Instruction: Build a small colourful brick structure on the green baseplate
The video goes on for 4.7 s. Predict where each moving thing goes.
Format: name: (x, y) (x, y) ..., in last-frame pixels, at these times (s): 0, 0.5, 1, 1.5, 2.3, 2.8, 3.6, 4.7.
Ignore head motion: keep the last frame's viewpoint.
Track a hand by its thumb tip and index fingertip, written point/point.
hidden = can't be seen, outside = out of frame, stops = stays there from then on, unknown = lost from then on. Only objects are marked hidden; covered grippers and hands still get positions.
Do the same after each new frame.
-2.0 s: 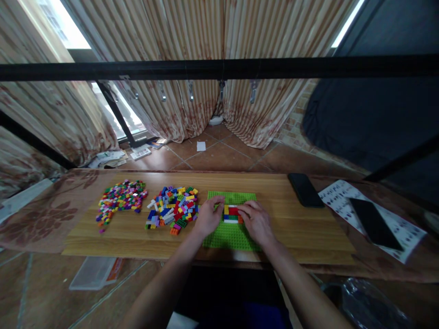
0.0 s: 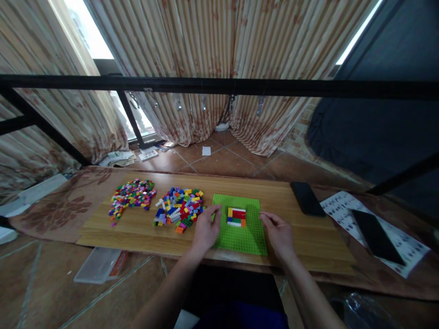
dark green brick: hidden (187, 222) (187, 222) (187, 222) (187, 222) (185, 223) (221, 241) (240, 214)
left hand: (220, 213)/(224, 208) (193, 238)/(198, 234) (187, 239)/(193, 235) (185, 232)/(182, 223) (188, 226)/(186, 225) (189, 224)/(186, 223) (220, 238)/(220, 244) (223, 215)/(226, 212)
right hand: (261, 215)/(258, 214) (229, 250)/(223, 247) (224, 252)/(219, 249) (219, 249)/(215, 244) (220, 246)/(213, 244) (222, 248)/(215, 246) (226, 251)/(222, 240) (244, 216)/(242, 213)

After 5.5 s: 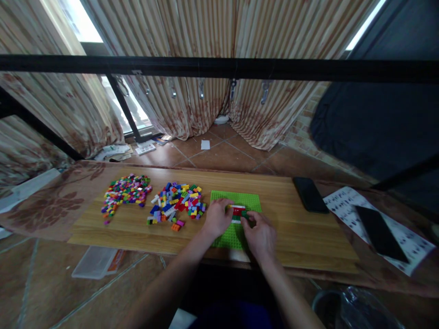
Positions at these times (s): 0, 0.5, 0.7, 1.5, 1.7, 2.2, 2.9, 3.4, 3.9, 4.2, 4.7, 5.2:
dark green brick: (245, 215) (244, 214) (244, 214) (243, 211) (241, 211) (236, 211) (237, 213) stops
left hand: (230, 209)/(235, 205) (237, 205)/(244, 206) (236, 202)/(241, 203) (233, 202)/(238, 202) (234, 203)/(238, 202) (230, 204)/(238, 201) (233, 212)/(238, 204) (231, 212)/(237, 204) (231, 212)/(237, 205) (226, 210)/(229, 201) (191, 242)/(197, 234) (183, 237)/(190, 237)
right hand: (244, 217)/(246, 214) (244, 217)/(245, 213) (255, 215)/(251, 213) (247, 213)/(244, 204) (245, 213)/(241, 203) (240, 215)/(236, 205) (243, 217)/(240, 209) (244, 220)/(239, 209) (249, 228)/(238, 214) (257, 231)/(248, 215) (252, 235)/(246, 223) (210, 242)/(202, 238)

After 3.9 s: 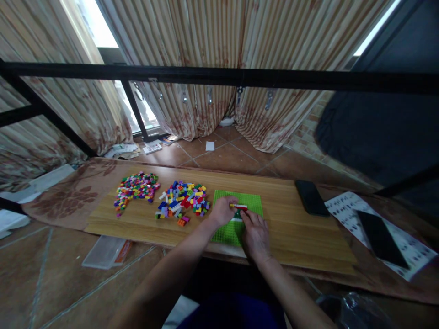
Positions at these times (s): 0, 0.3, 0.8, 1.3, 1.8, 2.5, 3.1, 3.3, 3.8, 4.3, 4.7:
red brick: hidden hidden hidden hidden (203, 210) (223, 216) (206, 225) (200, 222) (197, 220) stops
left hand: (234, 210)/(240, 204) (229, 208)/(233, 200) (196, 236)/(202, 229) (189, 231)/(195, 232) (189, 234)/(195, 232) (190, 232)/(195, 230) (187, 236)/(192, 236) (186, 238)/(191, 238) (185, 243)/(188, 245) (184, 243)/(187, 245) (156, 232)/(158, 221)
right hand: (251, 226)/(241, 213) (259, 230)/(251, 214) (254, 233)/(248, 221) (214, 237)/(206, 232) (202, 207)/(203, 201) (218, 217)/(221, 208) (205, 228)/(201, 222) (199, 226)/(197, 219) (209, 210)/(205, 204) (186, 221)/(182, 218) (171, 218)/(166, 215)

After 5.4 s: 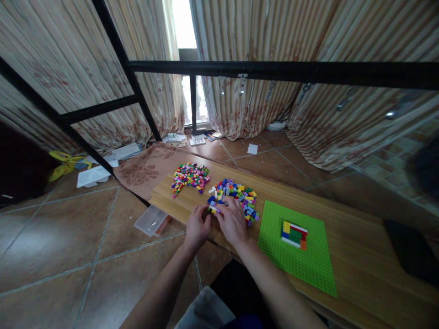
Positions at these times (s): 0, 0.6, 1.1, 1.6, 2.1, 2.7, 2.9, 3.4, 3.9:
lavender brick: (217, 211) (314, 244) (304, 234) stops
left hand: (208, 216)/(210, 208) (210, 214)/(210, 207) (210, 214)/(210, 208) (211, 214)/(211, 208) (211, 214)/(211, 208) (211, 215)/(212, 208) (211, 215)/(212, 208) (215, 216)/(215, 209) (216, 217)/(215, 217)
right hand: (216, 212)/(213, 208) (311, 245)/(311, 241) (308, 238)/(303, 230) (317, 238)/(312, 232) (307, 234)/(305, 229) (301, 232)/(304, 230) (301, 232)/(304, 232) (310, 232)/(311, 232) (304, 263)/(300, 260)

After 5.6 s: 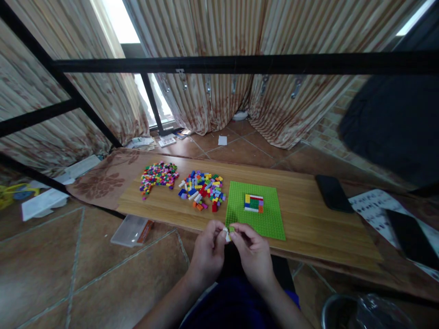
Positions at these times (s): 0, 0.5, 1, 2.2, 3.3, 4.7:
small white brick: (226, 233) (218, 227) (208, 223) hidden hidden hidden
small yellow brick: (228, 238) (222, 228) hidden hidden hidden hidden
small purple brick: hidden hidden hidden hidden (192, 200) (222, 213)
small light blue brick: hidden hidden hidden hidden (189, 202) (208, 217)
left hand: (227, 232)/(227, 235) (219, 222)/(217, 224) (209, 220)/(210, 223) (187, 203)/(189, 200) (194, 204)/(193, 201) (210, 219)/(210, 214)
right hand: (232, 232)/(229, 228) (235, 219)/(228, 222) (209, 218)/(211, 225) (206, 202)/(206, 201) (196, 200)/(194, 195) (227, 210)/(225, 207)

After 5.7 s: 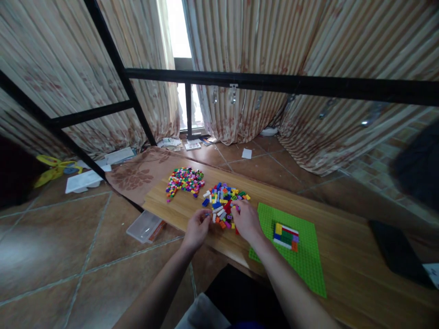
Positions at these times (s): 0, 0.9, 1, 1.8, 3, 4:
small orange brick: (222, 225) (234, 228) (243, 244) (263, 254) (244, 267) hidden
grey brick: hidden hidden (218, 195) (232, 208) hidden (290, 278)
left hand: (212, 216)/(213, 213) (217, 204)/(216, 198) (222, 200)/(221, 194) (234, 213)/(231, 206) (254, 252)/(256, 255) unknown
right hand: (234, 207)/(229, 204) (236, 228)/(230, 223) (243, 245)/(238, 238) (267, 256)/(262, 249) (248, 270)/(241, 253) (288, 285)/(287, 270)

